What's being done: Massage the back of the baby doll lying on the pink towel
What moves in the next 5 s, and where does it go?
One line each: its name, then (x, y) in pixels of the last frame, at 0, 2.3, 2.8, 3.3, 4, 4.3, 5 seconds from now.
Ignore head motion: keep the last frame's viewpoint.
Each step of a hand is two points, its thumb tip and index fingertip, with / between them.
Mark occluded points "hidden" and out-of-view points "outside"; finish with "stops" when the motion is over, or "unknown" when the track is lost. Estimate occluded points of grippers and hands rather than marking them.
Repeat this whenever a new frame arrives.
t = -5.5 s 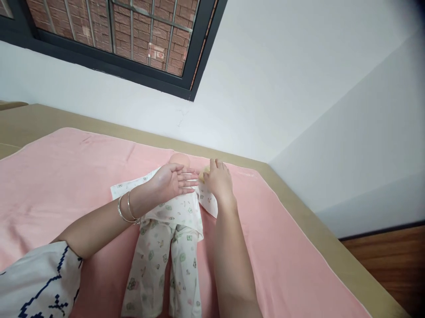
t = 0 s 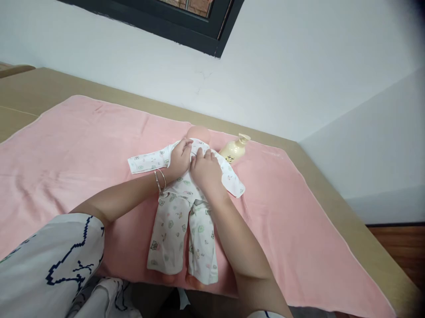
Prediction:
baby doll in white patterned pajamas: (187, 191) (198, 194) (200, 188) (201, 186) (194, 190) (190, 189) (189, 191)
right hand: (195, 157)/(199, 147) (211, 155)/(203, 160) (206, 149)/(209, 148) (205, 149)/(202, 147) (202, 151)/(202, 145) (201, 156)/(203, 155) (201, 156)/(200, 159)

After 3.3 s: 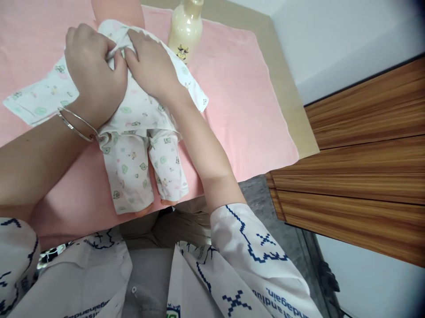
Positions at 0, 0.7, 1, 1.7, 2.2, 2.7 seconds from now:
baby doll in white patterned pajamas: (136, 113) (138, 127) (135, 127) (136, 128) (136, 126) (132, 124)
left hand: (119, 62)/(115, 57) (115, 59)/(120, 66) (112, 57)/(113, 52) (114, 61)/(113, 52) (109, 57)/(111, 46) (97, 50)/(102, 37)
right hand: (128, 45)/(127, 46) (127, 54)/(125, 43) (125, 61)/(132, 62) (125, 61)/(131, 71) (116, 50)/(119, 40) (115, 53)/(106, 32)

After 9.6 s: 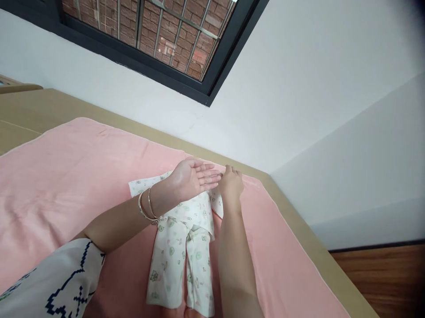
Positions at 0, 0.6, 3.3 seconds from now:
left hand: (205, 164)/(213, 165) (204, 169)/(212, 169) (221, 185)/(230, 171)
right hand: (226, 174)/(225, 169) (220, 178)/(219, 171) (238, 187)/(226, 163)

